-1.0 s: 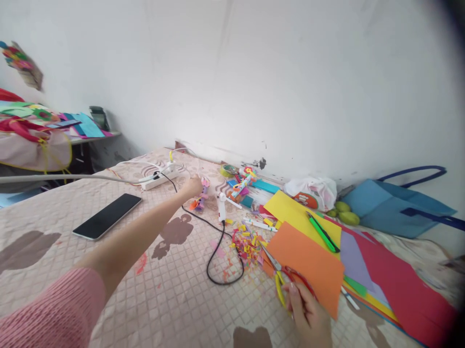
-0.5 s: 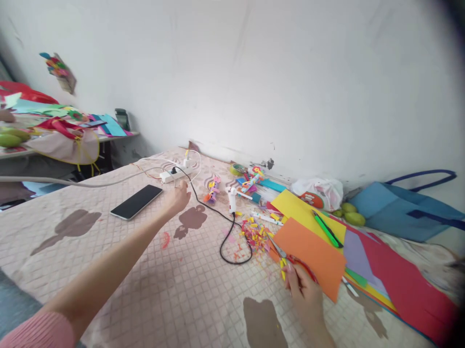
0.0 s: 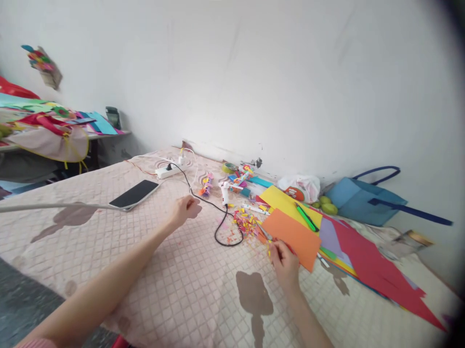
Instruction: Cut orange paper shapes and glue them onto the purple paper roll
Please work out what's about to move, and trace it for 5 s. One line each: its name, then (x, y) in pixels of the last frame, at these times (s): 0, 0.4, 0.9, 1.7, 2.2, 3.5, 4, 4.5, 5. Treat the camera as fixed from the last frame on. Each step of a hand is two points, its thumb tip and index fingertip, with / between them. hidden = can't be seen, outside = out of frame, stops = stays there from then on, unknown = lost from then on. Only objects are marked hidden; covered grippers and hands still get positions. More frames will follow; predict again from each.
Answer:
yellow and red scissors: (272, 243) (272, 244) (275, 248) (277, 250) (276, 248) (302, 251) stops
small orange paper rectangle: hidden hidden hidden hidden hidden (264, 231) (240, 248) (236, 260) (236, 260)
small orange paper rectangle: hidden hidden hidden hidden hidden (263, 238) (263, 239) (263, 239) (243, 243)
left hand: (195, 204)/(195, 205) (204, 214)/(202, 219) (226, 220)/(221, 224) (269, 253)/(263, 253) (245, 229)/(234, 235) (231, 230)/(233, 229) (243, 242)/(237, 247) (240, 243)/(240, 244) (244, 244)/(240, 247)
right hand: (269, 247)/(269, 253) (277, 243)/(274, 247) (279, 246)/(286, 248) (277, 245)/(267, 244) (283, 254)/(291, 251) (268, 233)/(271, 235) (251, 243)/(249, 243) (267, 239)/(267, 241) (250, 241)/(249, 247)

